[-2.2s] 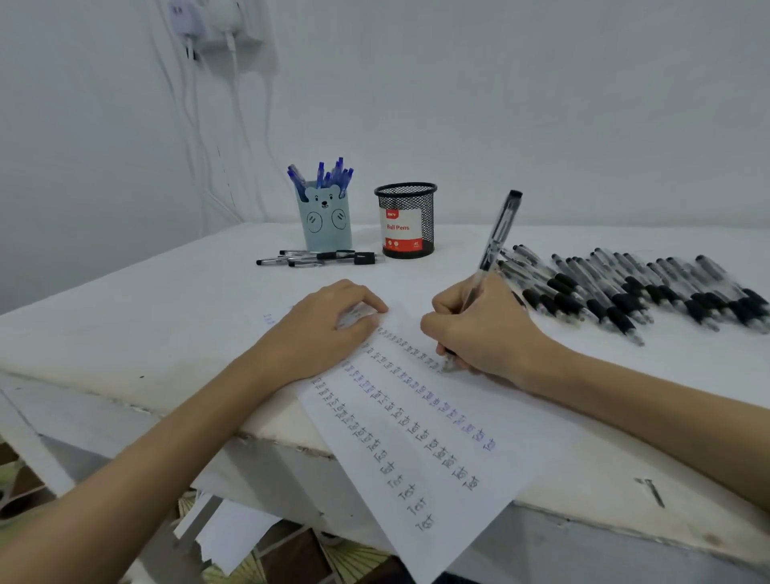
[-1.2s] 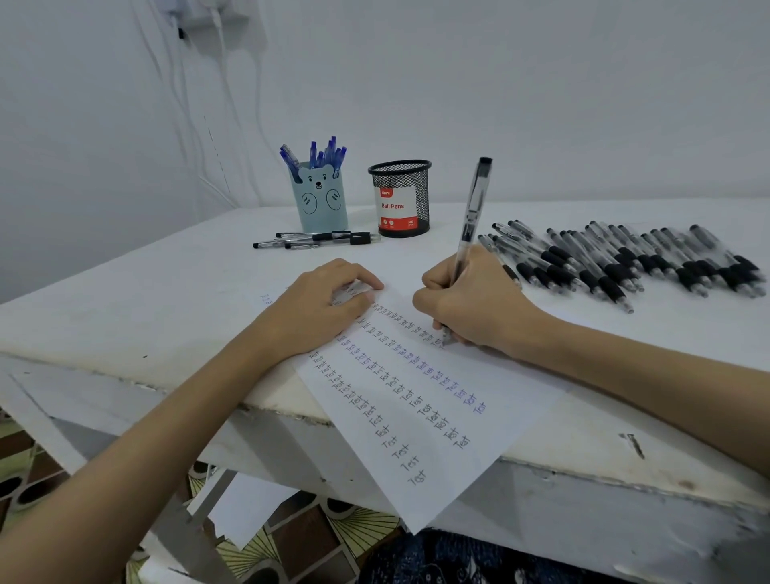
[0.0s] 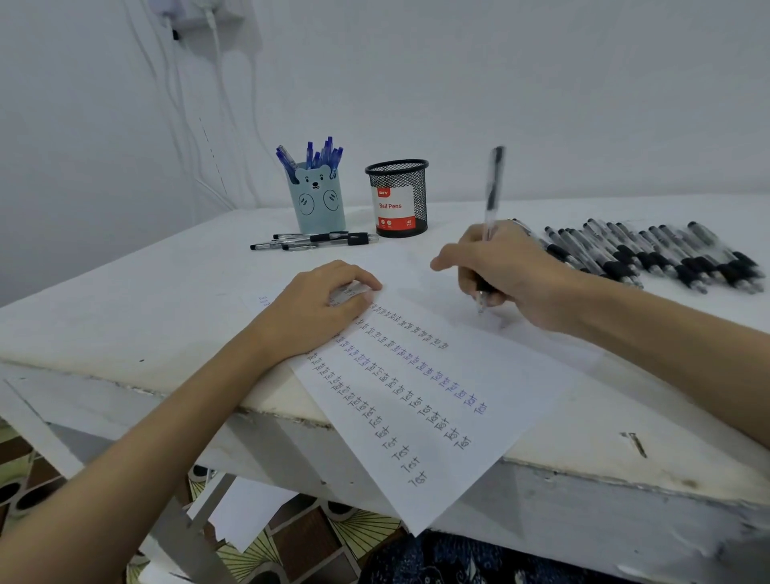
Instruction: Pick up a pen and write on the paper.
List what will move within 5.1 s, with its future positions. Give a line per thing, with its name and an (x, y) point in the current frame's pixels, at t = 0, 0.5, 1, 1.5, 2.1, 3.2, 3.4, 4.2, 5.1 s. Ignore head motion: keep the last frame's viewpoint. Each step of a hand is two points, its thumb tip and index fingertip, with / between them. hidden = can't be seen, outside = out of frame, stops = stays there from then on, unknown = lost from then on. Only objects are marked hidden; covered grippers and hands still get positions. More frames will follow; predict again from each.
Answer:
sheet of white paper with writing: (421, 385) (442, 402) (442, 391) (442, 391) (442, 391) (423, 364) (419, 359) (412, 349) (403, 353)
clear pen with black grip: (490, 229) (477, 263) (535, 226) hidden hidden hidden hidden hidden hidden
clear pen with black grip: hidden hidden hidden hidden (309, 235) (403, 194) (418, 193) (456, 234) (465, 241)
left hand: (371, 291)/(383, 286) (381, 301)/(396, 293) (382, 300)/(397, 293) (378, 298)/(393, 289) (313, 286)/(323, 279) (319, 295)/(325, 278) stops
right hand: (429, 258)/(460, 262) (444, 222)/(457, 264) (515, 223)/(532, 237) (519, 211)/(535, 215) (326, 231)/(320, 227) (374, 170)/(395, 186) (405, 89)/(439, 186) (397, 241)/(396, 275) (434, 290)/(458, 290)

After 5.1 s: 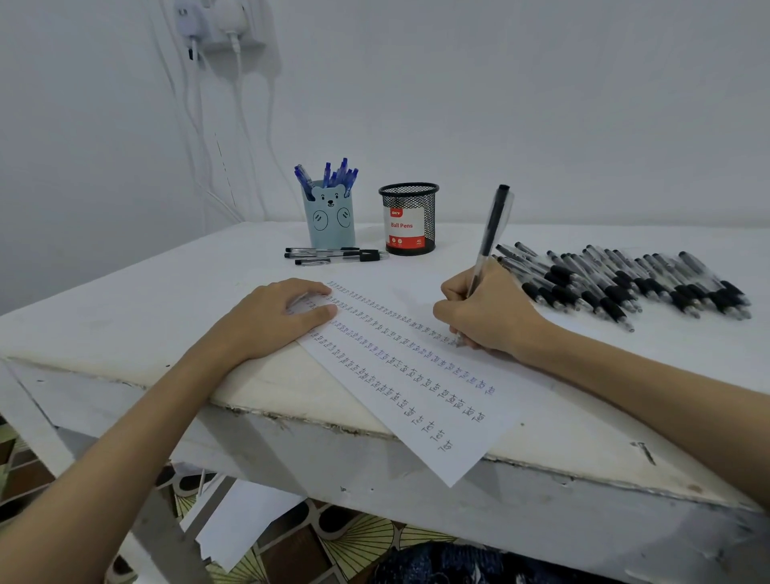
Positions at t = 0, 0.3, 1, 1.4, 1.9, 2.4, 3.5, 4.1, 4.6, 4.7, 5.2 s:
sheet of white paper with writing: (421, 365) (421, 365) (421, 365) (421, 365) (421, 365) (421, 380) (461, 393) (430, 364) (433, 366) (440, 366) (468, 388)
clear pen with black grip: (334, 260) (334, 260) (334, 260) (334, 260) (334, 260) (334, 260) (334, 260) (335, 259) (334, 217) (345, 196) (432, 224)
left hand: (336, 305)/(338, 291) (335, 304)/(337, 291) (336, 304)/(337, 289) (339, 306)/(337, 290) (341, 309)/(338, 287) (341, 310)/(348, 292) (374, 306)/(382, 289) (322, 302)/(325, 291) (318, 300)/(321, 289) (315, 300)/(320, 290) (356, 302)/(368, 298)
right hand: (449, 307)/(475, 308) (447, 308)/(474, 309) (449, 303)/(475, 302) (449, 305)/(477, 304) (451, 249)/(468, 266) (484, 253)/(481, 263) (553, 231)/(559, 242) (353, 262)/(340, 254) (349, 225)/(337, 220) (329, 201)/(340, 214) (404, 137)/(442, 213)

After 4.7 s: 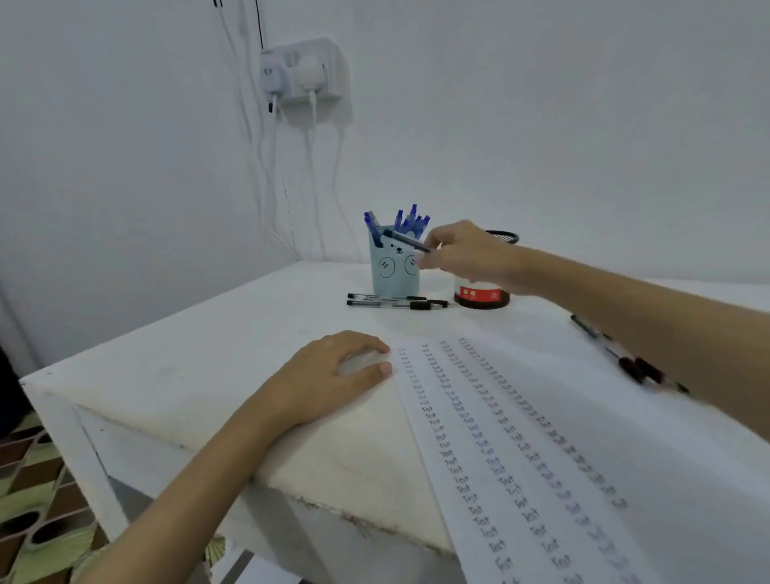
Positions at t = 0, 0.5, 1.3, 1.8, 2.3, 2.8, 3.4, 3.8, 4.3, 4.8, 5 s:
sheet of white paper with writing: (541, 458) (587, 497) (508, 457) (515, 469) (521, 473) (521, 473) (521, 473) (521, 473) (521, 473) (571, 475) (569, 480)
clear pen with black grip: (427, 249) (578, 304) (679, 354) (660, 369) (654, 369) (651, 371) (648, 369) (650, 387) (648, 386) (732, 315) (736, 349)
left hand: (391, 363)/(393, 349) (452, 379)/(456, 368) (453, 403)/(443, 375) (453, 397)/(442, 374) (452, 397)/(441, 372) (453, 397)/(442, 372) (453, 396)/(441, 372) (453, 399)/(444, 371) (452, 398)/(444, 372) (484, 381)/(503, 365) (482, 380)/(503, 366)
right hand: (410, 255)/(421, 269) (530, 196)/(568, 283) (547, 348)/(578, 422) (571, 408)/(624, 425) (569, 404)/(623, 424) (569, 398)/(624, 421) (575, 400)/(627, 422) (566, 342)/(600, 365) (596, 334)/(607, 368) (678, 301)/(717, 316) (686, 323)/(716, 346)

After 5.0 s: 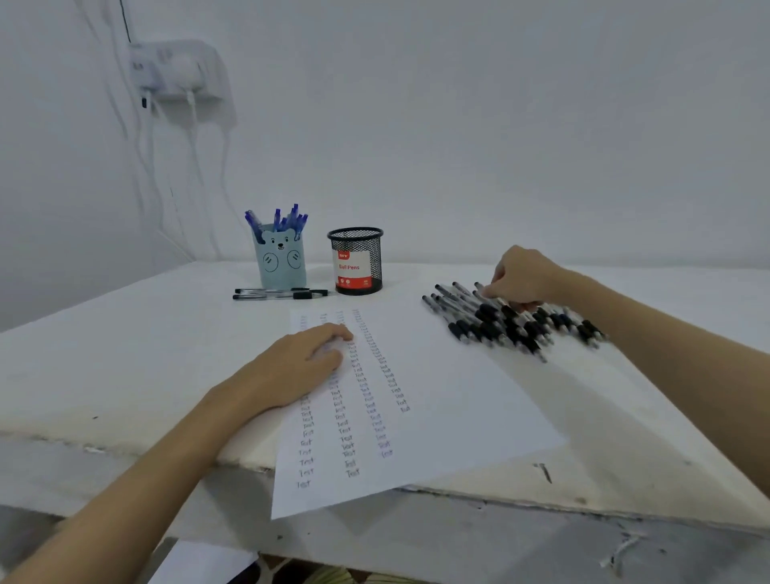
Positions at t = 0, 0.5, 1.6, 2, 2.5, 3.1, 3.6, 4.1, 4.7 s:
sheet of white paper with writing: (391, 409) (400, 410) (382, 385) (398, 411) (383, 420) (370, 425) stops
clear pen with black grip: hidden hidden (290, 266) (365, 241) (403, 273) (470, 319) (458, 324) stops
left hand: (338, 346)/(357, 334) (310, 320)/(325, 312) (276, 323)/(285, 314) (310, 356)/(318, 329) (293, 381)/(286, 354) (304, 372)/(309, 347) stops
right hand: (487, 291)/(505, 306) (415, 260)/(419, 270) (308, 270)/(297, 263) (338, 191)/(372, 252) (401, 191)/(395, 276) (401, 334)/(415, 384) (419, 372)/(451, 384) (421, 363)/(452, 374) (423, 364)/(453, 375)

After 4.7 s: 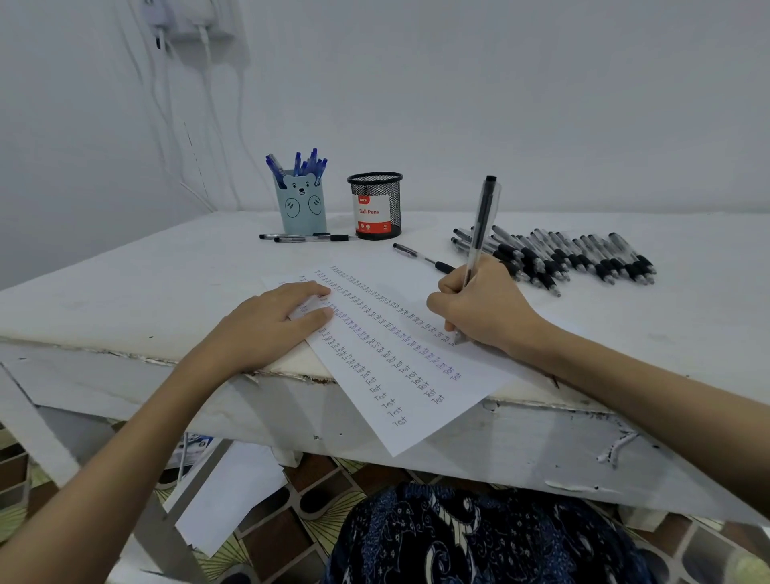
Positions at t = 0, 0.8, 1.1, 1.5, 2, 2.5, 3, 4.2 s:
sheet of white paper with writing: (397, 349) (397, 349) (404, 342) (413, 334) (407, 330) (369, 331) (350, 331) (365, 339)
clear pen with black grip: (473, 255) (485, 248) (483, 244) (464, 233) hidden hidden hidden hidden
clear pen with black grip: (314, 238) (314, 238) (314, 238) (314, 238) (314, 238) (314, 238) (314, 238) (346, 216)
clear pen with black grip: (425, 259) (425, 259) (425, 259) (425, 259) (451, 234) (437, 243) hidden (420, 253)
left hand: (335, 305)/(335, 287) (344, 307)/(338, 287) (335, 301)/(343, 281) (342, 295)/(359, 274) (333, 290)/(353, 271) (295, 294)/(315, 276) (302, 277)/(306, 265) (301, 297)/(301, 275)
right hand: (442, 296)/(471, 301) (443, 240)/(470, 258) (472, 217)/(471, 236) (457, 213)/(466, 226) (463, 238)/(462, 235) (450, 246)/(466, 248) (360, 226)/(353, 231) (309, 185)/(344, 228)

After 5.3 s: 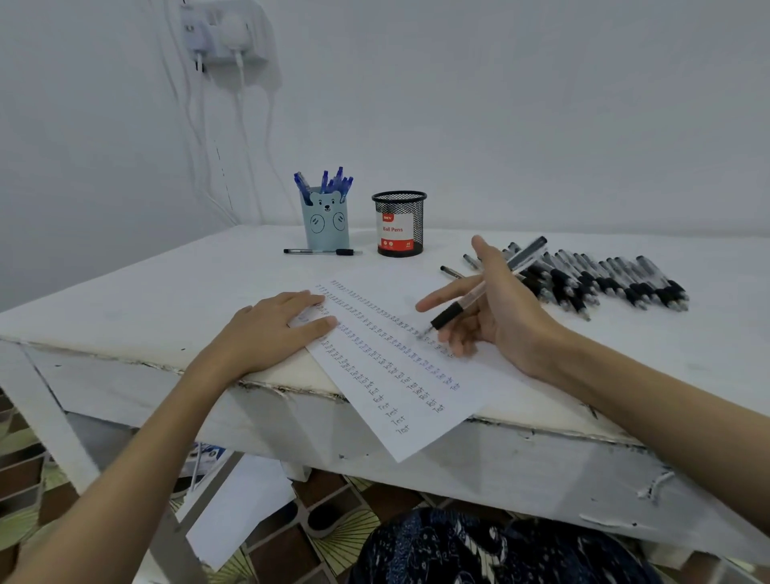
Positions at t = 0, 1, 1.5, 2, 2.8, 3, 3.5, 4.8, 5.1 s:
clear pen with black grip: (484, 287) (487, 280) (482, 280) (488, 278) (494, 276) (485, 294) (480, 254) hidden hidden
clear pen with black grip: (321, 252) (321, 252) (321, 252) (321, 252) (321, 252) (321, 252) (321, 252) (310, 247) (341, 223)
left hand: (335, 318)/(328, 293) (333, 319)/(328, 296) (340, 324)/(349, 307) (343, 320)/(349, 302) (337, 320)/(348, 303) (337, 322)/(348, 304) (336, 321)/(348, 302) (310, 292)/(319, 280) (311, 290)/(318, 281)
right hand: (466, 240)/(419, 313) (448, 318)/(475, 325) (446, 316)/(472, 323) (452, 313)/(478, 323) (446, 280)/(463, 293) (469, 251)/(466, 285) (469, 241)/(475, 261) (329, 248)/(319, 239) (300, 199)/(328, 221)

